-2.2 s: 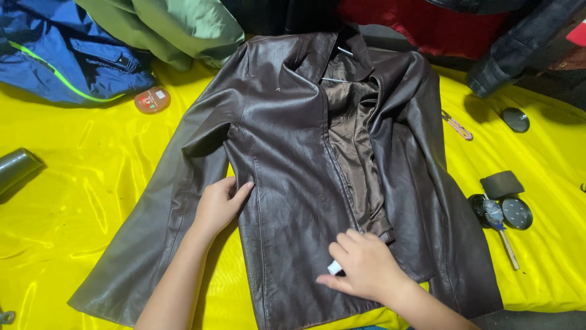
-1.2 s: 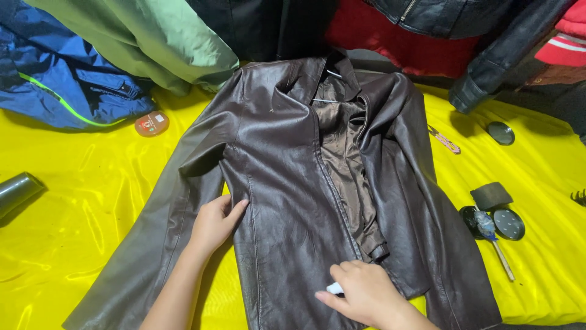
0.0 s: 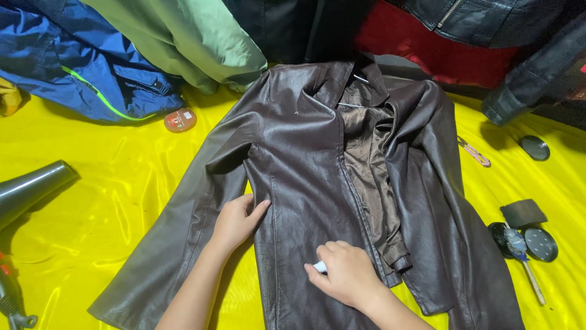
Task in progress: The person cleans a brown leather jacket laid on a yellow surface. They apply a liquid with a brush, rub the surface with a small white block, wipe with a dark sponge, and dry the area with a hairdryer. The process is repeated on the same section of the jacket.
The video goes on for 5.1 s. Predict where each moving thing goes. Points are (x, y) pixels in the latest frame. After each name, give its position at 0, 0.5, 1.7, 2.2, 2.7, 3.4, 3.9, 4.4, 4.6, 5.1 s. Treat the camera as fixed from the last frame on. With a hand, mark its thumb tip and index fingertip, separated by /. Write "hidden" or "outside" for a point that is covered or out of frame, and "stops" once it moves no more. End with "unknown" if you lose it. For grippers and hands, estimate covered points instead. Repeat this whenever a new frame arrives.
small clear spray bottle with white top: (320, 268) (304, 282) (305, 292) (333, 261) (337, 280) (491, 199) (484, 199) (496, 198) stops
dark sponge: (523, 214) (523, 214) (523, 214) (523, 214) (523, 214) (523, 214) (523, 214) (523, 214) (524, 209) (537, 200)
left hand: (269, 202)/(263, 212) (268, 201)/(262, 213) (269, 201)/(261, 214) (269, 202)/(252, 217) (268, 202)/(255, 217) (263, 203)/(242, 219) (258, 204)/(252, 213) (258, 204)/(244, 221) stops
right hand: (306, 268)/(326, 264) (284, 289)/(308, 275) (293, 299)/(309, 286) (321, 261)/(341, 260) (319, 292)/(343, 274) (481, 197)/(495, 199) (495, 194)/(513, 180) (521, 208)/(543, 198) (528, 210)/(540, 199) (533, 200)/(563, 181)

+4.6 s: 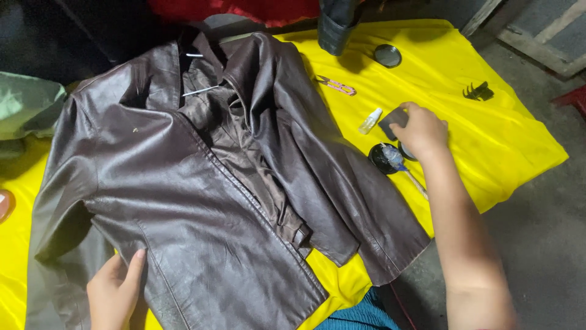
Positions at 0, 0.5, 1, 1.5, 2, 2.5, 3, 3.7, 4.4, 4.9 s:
dark sponge: (394, 123) (396, 112) (176, 308) (166, 293) (204, 267) (243, 245) (268, 231) (293, 259) (315, 286) (308, 305)
left hand: (141, 253)/(136, 277) (144, 253)/(126, 281) (142, 253)/(130, 277) (134, 257)/(136, 271) (134, 259)/(137, 267) (134, 258)/(139, 264) (134, 258)/(138, 263) (139, 255)/(136, 274) (143, 255)/(132, 279) (144, 253)/(130, 279)
right hand: (393, 125)/(400, 109) (391, 116)/(406, 87) (182, 316)/(171, 317) (171, 300)/(159, 302) (211, 274)/(198, 276) (244, 244)/(231, 243) (270, 234)/(260, 228) (297, 268)/(289, 260) (313, 292)/(307, 284) (305, 315)/(303, 305)

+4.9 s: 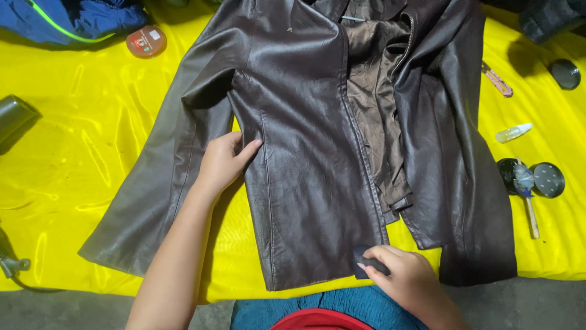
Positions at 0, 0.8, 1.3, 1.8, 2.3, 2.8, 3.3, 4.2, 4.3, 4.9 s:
dark sponge: (368, 262) (288, 267) (272, 258) (261, 178) (258, 173) (281, 234) (300, 271) (298, 188) (303, 200) (327, 269)
left hand: (260, 142)/(240, 157) (259, 141)/(240, 156) (259, 141)/(243, 155) (256, 142)/(248, 150) (254, 142)/(249, 148) (260, 141)/(246, 155) (260, 143)/(237, 155) (266, 146)/(247, 147) stops
right hand: (367, 268)/(368, 259) (305, 279)/(290, 272) (281, 268)/(266, 264) (269, 184)/(258, 180) (267, 177)/(254, 174) (291, 248)/(275, 248) (309, 298)/(295, 296) (291, 188)/(293, 177) (296, 201)/(297, 193) (320, 270)/(323, 261)

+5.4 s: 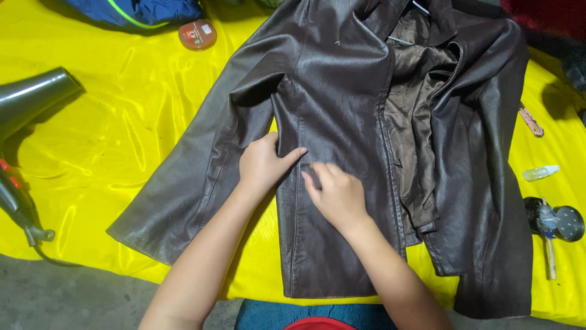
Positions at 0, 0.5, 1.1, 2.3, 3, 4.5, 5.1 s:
dark sponge: (312, 176) (320, 256) (347, 245) (361, 279) (331, 171) (300, 182) (301, 267)
right hand: (306, 176)/(313, 169) (314, 256)/(319, 248) (350, 249)/(346, 228) (367, 287)/(353, 283) (333, 181)/(329, 160) (307, 192)/(296, 174) (310, 291)/(296, 284)

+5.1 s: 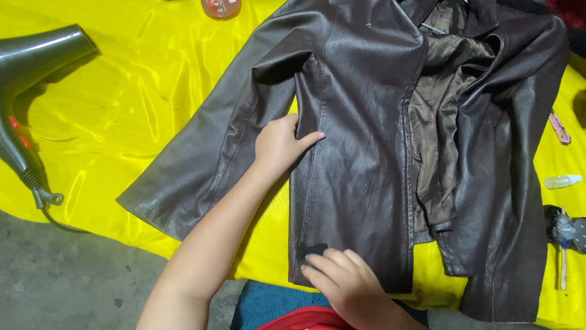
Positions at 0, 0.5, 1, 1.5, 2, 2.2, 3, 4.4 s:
dark sponge: (311, 254) (376, 235) (371, 186) (380, 277) (414, 174) (384, 153) (396, 232) (385, 245)
right hand: (319, 278)/(305, 270) (387, 245)/(374, 222) (379, 197)/(371, 181) (393, 286)/(373, 277) (409, 176)/(427, 146) (384, 150)/(392, 134) (393, 246)/(395, 235) (383, 249)/(380, 238)

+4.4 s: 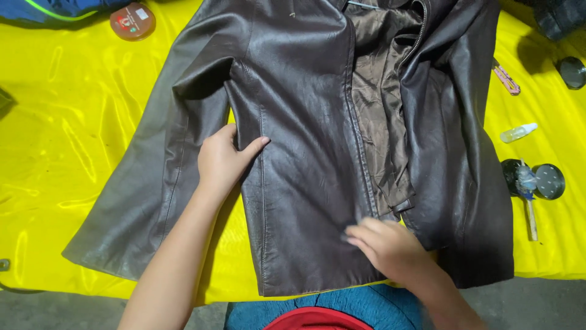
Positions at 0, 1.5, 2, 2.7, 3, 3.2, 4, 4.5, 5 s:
dark sponge: (351, 236) (393, 287) (271, 181) (367, 273) (304, 142) (341, 181) (540, 187) (550, 148) (550, 147)
left hand: (265, 140)/(246, 142) (268, 137)/(245, 145) (269, 138)/(242, 147) (267, 140)/(249, 140) (267, 140)/(250, 139) (263, 143)/(249, 138) (259, 139)/(246, 135) (247, 140)/(232, 139) (247, 139)/(231, 141)
right hand: (349, 240)/(345, 229) (387, 292)/(388, 282) (269, 190)/(265, 173) (369, 278)/(362, 271) (318, 146)/(304, 130) (353, 187)/(337, 180) (540, 193)/(571, 174) (552, 142)/outside (531, 217)/(537, 216)

